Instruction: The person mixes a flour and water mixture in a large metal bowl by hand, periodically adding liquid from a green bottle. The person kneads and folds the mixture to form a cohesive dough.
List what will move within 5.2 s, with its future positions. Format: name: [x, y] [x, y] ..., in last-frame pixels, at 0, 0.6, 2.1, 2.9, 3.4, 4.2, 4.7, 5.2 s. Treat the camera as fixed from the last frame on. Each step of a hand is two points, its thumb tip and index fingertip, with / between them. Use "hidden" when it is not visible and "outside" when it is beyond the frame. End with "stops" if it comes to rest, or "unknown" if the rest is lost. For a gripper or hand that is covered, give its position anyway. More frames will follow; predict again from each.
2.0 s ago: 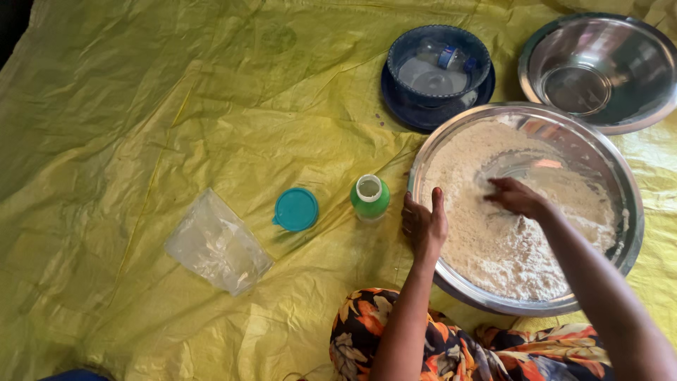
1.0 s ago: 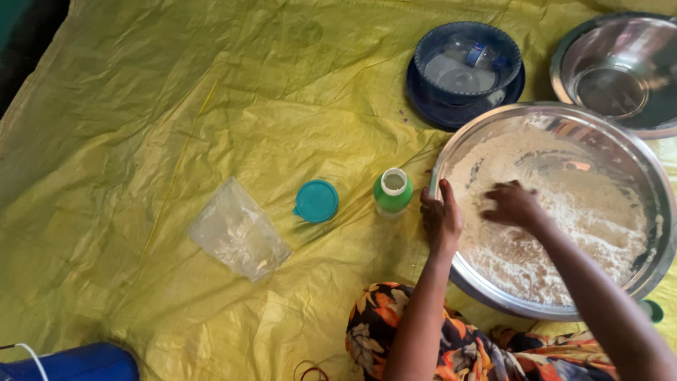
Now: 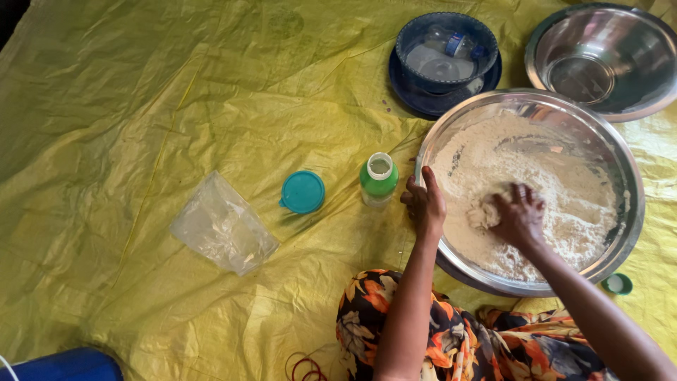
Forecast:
left hand: [427, 168]/[409, 178] [430, 168]/[406, 179] [424, 173]/[417, 181] [429, 170]/[408, 182] [413, 178]/[411, 192] [413, 176]/[403, 185] [432, 176]/[410, 187] [434, 181]/[411, 190]
right hand: [486, 228]/[492, 199] [506, 166]/[530, 144] [505, 204]/[496, 181] [506, 202]/[500, 169] [487, 247]/[461, 237] [527, 199]/[543, 172] [588, 195]/[585, 196] [532, 151]/[551, 154]

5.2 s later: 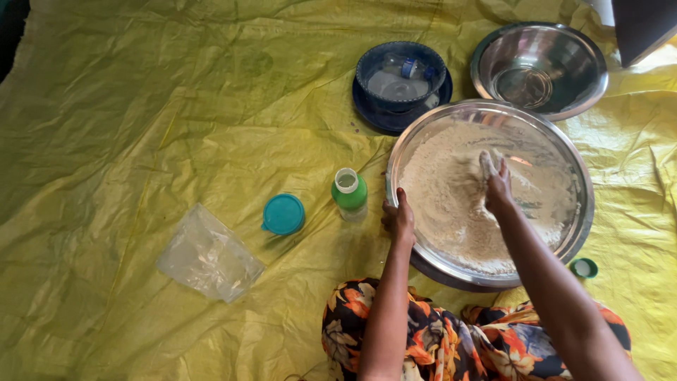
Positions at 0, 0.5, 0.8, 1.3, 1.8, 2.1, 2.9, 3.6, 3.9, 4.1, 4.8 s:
crumbly flour dough mixture: [481, 196] [477, 192] [476, 191] [469, 191] [469, 186] [467, 189] [468, 200] stops
left hand: [402, 189]/[384, 200] [406, 184]/[379, 200] [403, 182]/[380, 200] [404, 185]/[384, 203] [404, 185]/[380, 201] [397, 185]/[374, 204] [391, 185]/[376, 207] [407, 190]/[369, 203] [409, 190]/[372, 209] [405, 188]/[377, 207] [389, 186]/[377, 199]
right hand: [486, 153]/[504, 154] [513, 175]/[535, 166] [534, 198]/[550, 198] [507, 183]/[508, 182] [442, 233]/[433, 210] [459, 213]/[439, 211] [470, 225]/[446, 210] [493, 196]/[491, 196] [486, 199]/[485, 182] [475, 184]/[496, 158] [436, 225]/[422, 201]

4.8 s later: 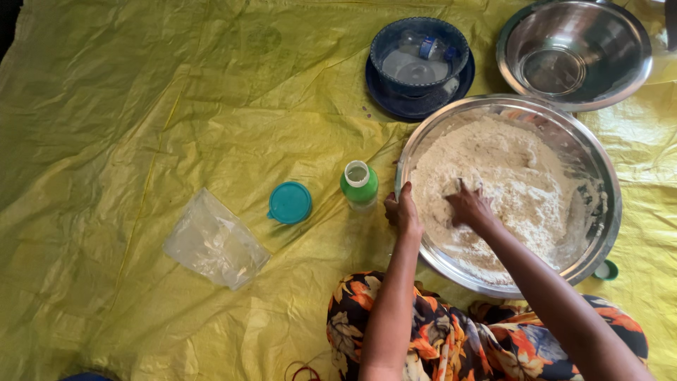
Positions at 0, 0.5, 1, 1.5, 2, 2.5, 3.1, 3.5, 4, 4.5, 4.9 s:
left hand: [409, 183]/[395, 195] [402, 187]/[392, 197] [423, 186]/[396, 196] [430, 187]/[400, 203] [431, 187]/[396, 202] [422, 191]/[391, 198] [409, 192]/[392, 193] [431, 193]/[399, 195] [434, 191]/[399, 195] [434, 186]/[399, 192] [424, 186]/[401, 189]
right hand: [457, 223]/[442, 197] [500, 196]/[483, 181] [515, 173]/[521, 170] [514, 174]/[525, 165] [504, 159]/[510, 150] [438, 203]/[449, 176] [507, 212]/[496, 177] [520, 179]/[539, 175] [515, 163]/[533, 168] [496, 151]/[509, 153] [438, 206]/[465, 179]

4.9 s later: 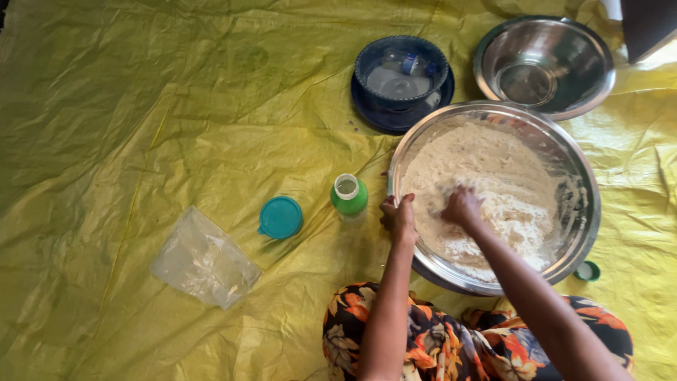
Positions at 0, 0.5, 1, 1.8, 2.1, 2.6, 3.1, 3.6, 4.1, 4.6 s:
left hand: [413, 195]/[390, 198] [400, 198]/[386, 203] [424, 193]/[393, 196] [417, 196]/[397, 209] [415, 193]/[403, 199] [400, 193]/[399, 196] [407, 191]/[396, 202] [409, 192]/[402, 202] [399, 197]/[398, 198] [397, 194]/[394, 199]
right hand: [428, 214]/[453, 186] [494, 212]/[486, 183] [514, 171]/[514, 175] [449, 176]/[466, 147] [437, 209]/[446, 179] [487, 198]/[491, 183] [506, 176]/[505, 181] [473, 221]/[488, 191] [436, 205]/[433, 182] [492, 169]/[508, 153]

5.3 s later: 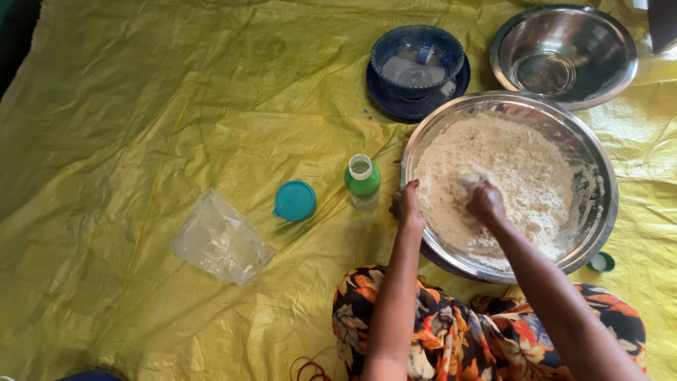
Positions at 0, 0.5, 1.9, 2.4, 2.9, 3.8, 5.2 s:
crumbly flour dough mixture: [494, 187] [503, 190] [501, 189] [491, 184] [491, 187] [501, 200] [493, 195]
left hand: [418, 182]/[406, 190] [439, 199]/[403, 204] [439, 211]/[417, 221] [422, 210]/[413, 220] [423, 205]/[406, 218] [419, 210]/[404, 221] [410, 208]/[408, 214]
right hand: [477, 191]/[463, 178] [517, 162]/[525, 174] [490, 203]/[531, 192] [477, 203]/[482, 181] [491, 188]/[496, 183] [500, 203]/[501, 203] [466, 229]/[468, 206]

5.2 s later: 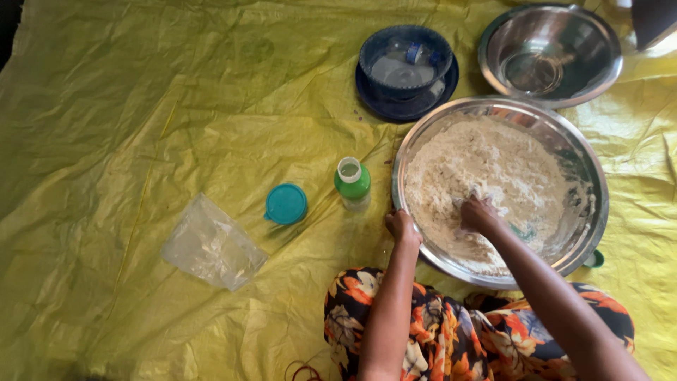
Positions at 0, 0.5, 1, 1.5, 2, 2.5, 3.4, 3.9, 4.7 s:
left hand: [404, 205]/[402, 212] [407, 204]/[405, 210] [412, 202]/[399, 209] [415, 199]/[397, 205] [419, 195]/[404, 213] [416, 191]/[403, 213] [391, 188]/[399, 197] [405, 197]/[417, 192] [411, 197]/[402, 208]
right hand: [460, 226]/[462, 202] [506, 192]/[507, 180] [527, 174]/[523, 177] [517, 200]/[521, 182] [545, 132]/[545, 127] [473, 137]/[485, 133] [467, 220]/[478, 205] [518, 170]/[518, 165] [521, 187]/[522, 182]

